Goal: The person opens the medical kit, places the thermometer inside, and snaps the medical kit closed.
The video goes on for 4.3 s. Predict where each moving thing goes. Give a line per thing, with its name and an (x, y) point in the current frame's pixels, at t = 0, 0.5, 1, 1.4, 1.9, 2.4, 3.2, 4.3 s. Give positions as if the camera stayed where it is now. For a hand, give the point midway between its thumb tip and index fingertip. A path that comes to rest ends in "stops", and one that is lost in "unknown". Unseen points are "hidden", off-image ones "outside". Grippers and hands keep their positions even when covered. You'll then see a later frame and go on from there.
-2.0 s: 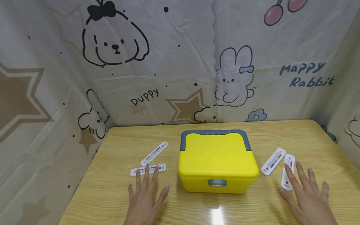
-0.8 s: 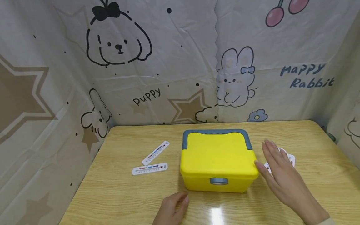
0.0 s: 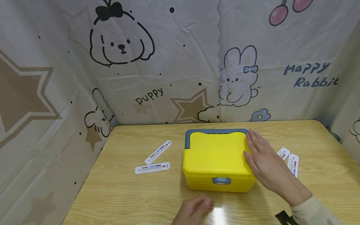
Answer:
left hand: (210, 198) (217, 188) (223, 185) (224, 182) (224, 178) (228, 180) (229, 181) (230, 184)

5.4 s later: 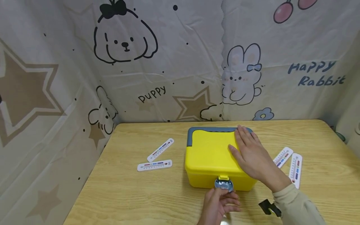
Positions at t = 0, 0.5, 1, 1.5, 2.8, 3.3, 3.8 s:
left hand: (230, 187) (224, 186) (193, 173) (186, 159) (189, 165) (189, 165) (188, 160)

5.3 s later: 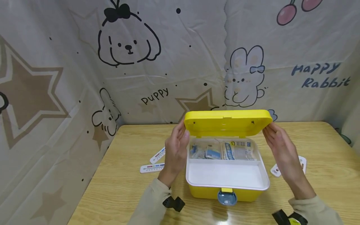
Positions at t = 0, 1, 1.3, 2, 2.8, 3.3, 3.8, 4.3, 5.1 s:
left hand: (187, 125) (192, 121) (193, 122) (193, 126) (193, 128) (194, 130) (194, 132) (193, 134) (194, 140)
right hand: (268, 126) (261, 122) (259, 122) (255, 124) (253, 124) (252, 128) (250, 131) (250, 133) (263, 148)

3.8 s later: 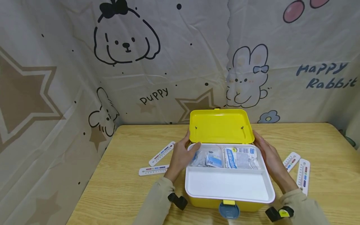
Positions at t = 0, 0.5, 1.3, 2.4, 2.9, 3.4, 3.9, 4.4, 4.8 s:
white flat thermometer: (303, 177) (303, 177) (303, 177) (305, 173) (309, 166) (288, 156) (267, 156) (244, 168) (232, 182)
left hand: (194, 134) (194, 136) (195, 143) (198, 149) stops
right hand: (253, 133) (253, 136) (266, 151) (307, 179) (313, 175) (292, 162) (273, 160) (249, 169) (236, 179)

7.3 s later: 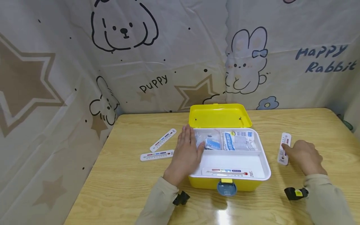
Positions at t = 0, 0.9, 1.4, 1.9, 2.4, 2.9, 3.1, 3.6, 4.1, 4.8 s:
white flat thermometer: (285, 149) (284, 145) (281, 142) (281, 141) (278, 142) (278, 140) (279, 138) (276, 135) (270, 136) (245, 150)
right hand: (284, 151) (284, 154) (286, 153) (285, 153) (284, 152) (286, 150) (288, 148) (287, 143) (281, 142) (255, 152)

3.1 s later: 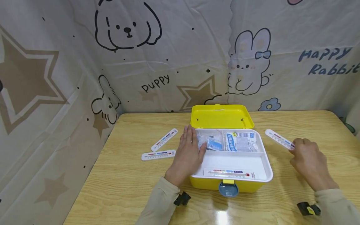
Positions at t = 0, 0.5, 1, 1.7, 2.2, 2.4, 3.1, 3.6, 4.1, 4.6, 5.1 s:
white flat thermometer: (281, 140) (278, 136) (272, 137) (247, 151) (231, 165) (229, 168) (227, 170) stops
right hand: (290, 150) (289, 145) (283, 144) (257, 153) (240, 165) (238, 168) (233, 170) (232, 170) (227, 173) stops

